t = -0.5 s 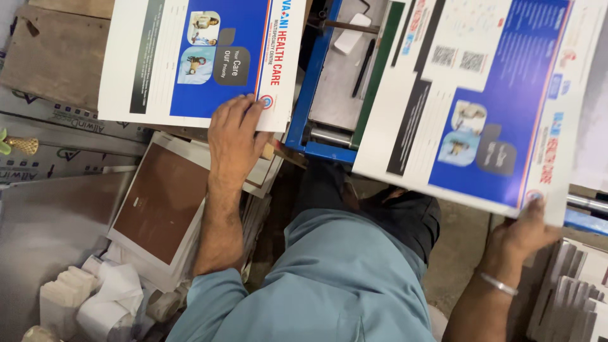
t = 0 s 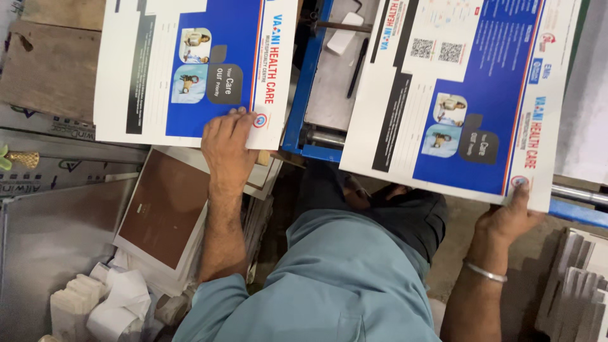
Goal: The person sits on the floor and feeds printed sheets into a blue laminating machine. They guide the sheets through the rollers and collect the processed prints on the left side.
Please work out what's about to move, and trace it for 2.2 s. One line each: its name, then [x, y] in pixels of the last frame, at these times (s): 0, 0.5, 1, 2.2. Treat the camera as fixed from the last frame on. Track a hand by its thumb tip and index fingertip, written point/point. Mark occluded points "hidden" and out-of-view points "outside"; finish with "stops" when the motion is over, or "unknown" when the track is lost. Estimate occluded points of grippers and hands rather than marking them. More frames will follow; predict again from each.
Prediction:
printed blue and white health care sheet: [464, 78] [468, 52] [466, 36] hidden
printed blue and white health care sheet: [197, 57] [197, 60] [212, 70] [457, 104]
left hand: [260, 133]/[253, 115] [258, 133]/[254, 117] [276, 144]/[270, 113] [268, 147]/[251, 112]
right hand: [518, 183]/[528, 170] [502, 160]/[494, 155] [393, 171]/[384, 155] [503, 216]/[519, 202]

